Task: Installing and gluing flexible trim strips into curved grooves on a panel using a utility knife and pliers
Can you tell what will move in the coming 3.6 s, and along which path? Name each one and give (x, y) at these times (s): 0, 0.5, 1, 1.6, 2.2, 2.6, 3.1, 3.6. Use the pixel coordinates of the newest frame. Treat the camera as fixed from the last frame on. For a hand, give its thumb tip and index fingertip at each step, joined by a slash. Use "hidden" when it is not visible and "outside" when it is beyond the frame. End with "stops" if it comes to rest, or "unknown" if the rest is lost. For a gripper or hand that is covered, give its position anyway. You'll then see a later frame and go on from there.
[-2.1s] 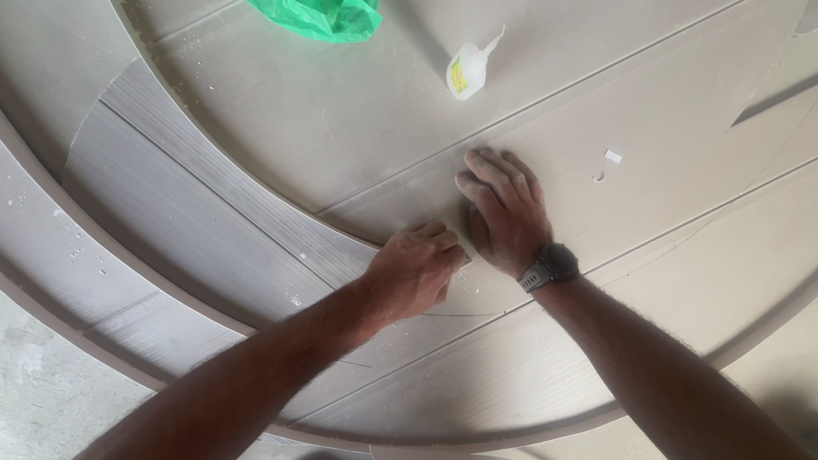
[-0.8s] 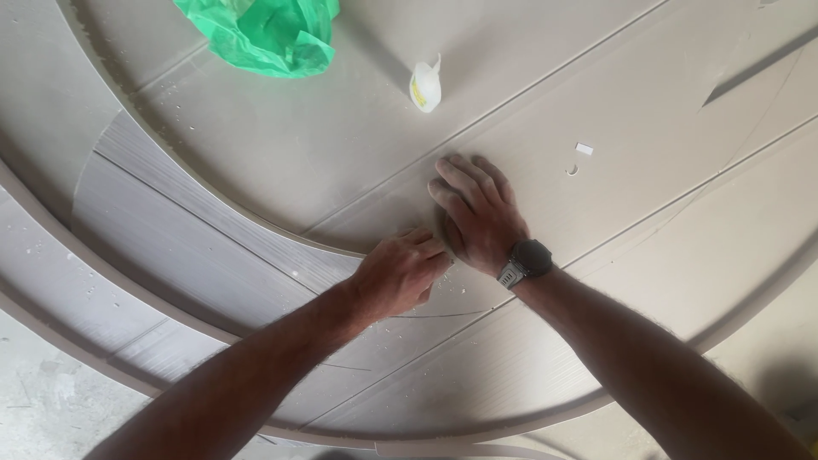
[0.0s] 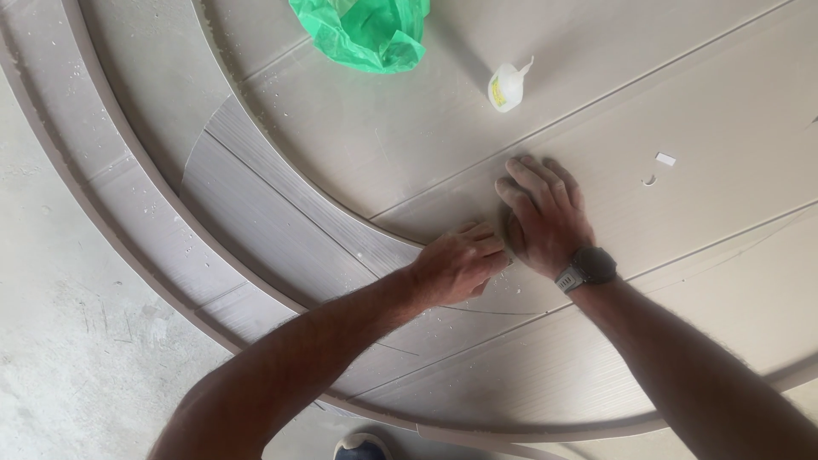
left hand: (496, 258)/(495, 267) (435, 262)/(445, 248) (312, 187)/(307, 179) (356, 212)/(356, 214) (396, 225)/(399, 233) (435, 237)/(435, 242) (474, 237)/(465, 238) (469, 256)/(481, 252)

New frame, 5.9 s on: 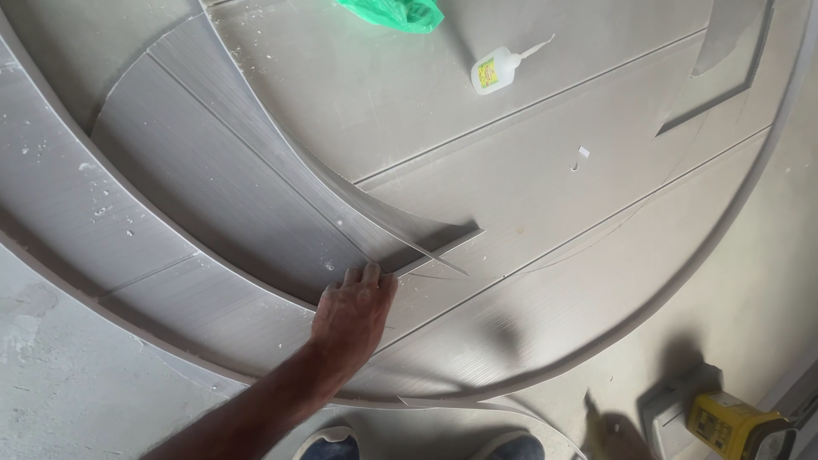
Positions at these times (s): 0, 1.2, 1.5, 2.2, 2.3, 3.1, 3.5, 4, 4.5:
yellow utility knife: hidden (576, 400) (545, 393) (547, 401) (550, 403) (565, 402) (580, 400) (548, 243) (506, 229)
left hand: (367, 305)/(381, 293) (393, 280)/(386, 281) (408, 281)/(407, 278) (387, 286)/(382, 290) (403, 288)/(397, 288) (383, 285)/(392, 284) (445, 285)/(408, 269) (447, 256)/(394, 280) (430, 250)/(411, 275)

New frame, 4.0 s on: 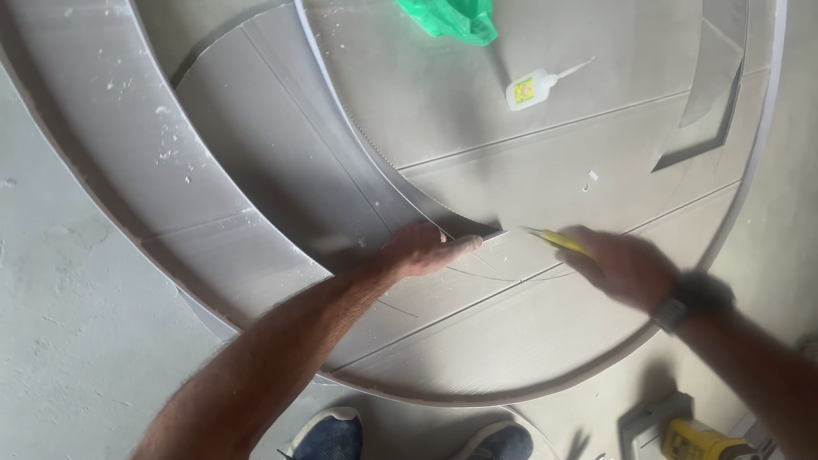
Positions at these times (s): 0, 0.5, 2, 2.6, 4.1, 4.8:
yellow utility knife: (566, 243) (522, 230) (503, 229) (498, 226) hidden (509, 222)
left hand: (482, 240)/(428, 261) (467, 234)/(438, 261) (461, 239)/(438, 260) (459, 240)/(439, 263) (459, 245)/(440, 264) (464, 239)/(442, 260)
right hand: (564, 257)/(563, 240) (535, 232)/(542, 229) (528, 236)/(532, 231) (521, 229)/(529, 225) (523, 239)/(530, 239) (525, 226)/(527, 213)

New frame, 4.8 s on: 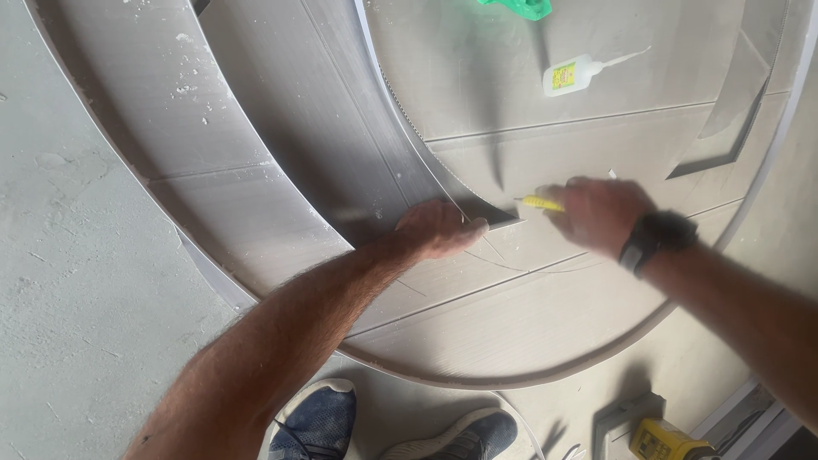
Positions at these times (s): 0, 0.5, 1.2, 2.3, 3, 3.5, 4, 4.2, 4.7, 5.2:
yellow utility knife: (547, 204) (541, 213) (546, 197) (542, 427) stops
left hand: (486, 219)/(457, 240) (474, 229)/(459, 236) (483, 219)/(453, 240) (475, 229)/(456, 222) (472, 241)/(459, 237) (485, 244)/(456, 245) (501, 208)/(503, 210) (511, 203)/(511, 211) (521, 200)/(518, 211) (508, 210)/(508, 218)
right hand: (550, 213)/(552, 201) (555, 219)/(560, 218) (546, 206)/(545, 206) (562, 348)/(567, 341) (513, 203)/(514, 206) (506, 208)/(516, 211) (572, 189)/(578, 172) (564, 187)/(574, 161) (543, 188)/(575, 156) (543, 188)/(576, 156)

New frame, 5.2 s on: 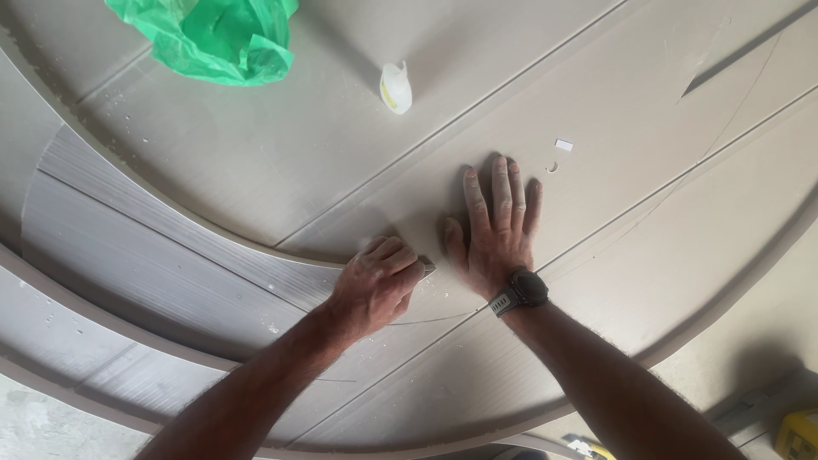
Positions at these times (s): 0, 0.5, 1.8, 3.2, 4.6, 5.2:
left hand: (407, 267)/(407, 281) (414, 266)/(416, 280) (421, 272)/(424, 272) (283, 262)/(272, 253) (427, 261)/(424, 258) (430, 263)/(424, 256)

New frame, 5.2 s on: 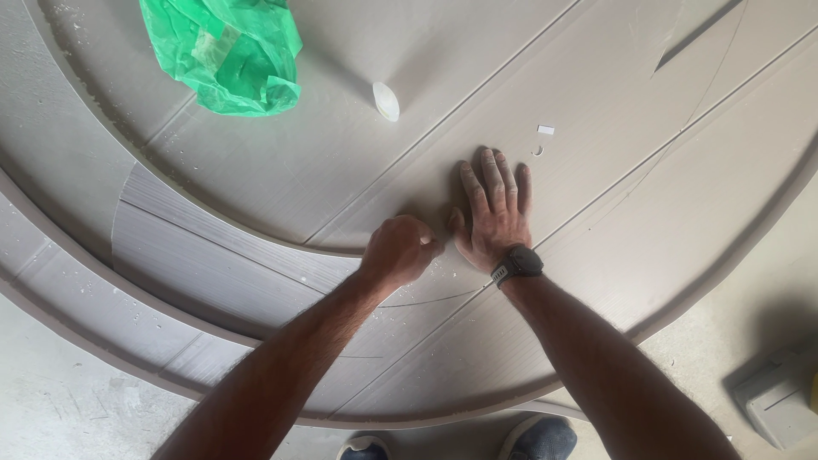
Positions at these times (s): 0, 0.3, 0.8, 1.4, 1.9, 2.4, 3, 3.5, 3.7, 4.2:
left hand: (437, 248)/(433, 244) (426, 250)/(428, 249) (424, 249)/(424, 254) (393, 263)/(397, 273) (407, 257)/(412, 262) (414, 257)/(414, 268) (421, 255)/(423, 264) (421, 256)/(424, 262) (425, 255)/(426, 254) (417, 255)/(422, 255)

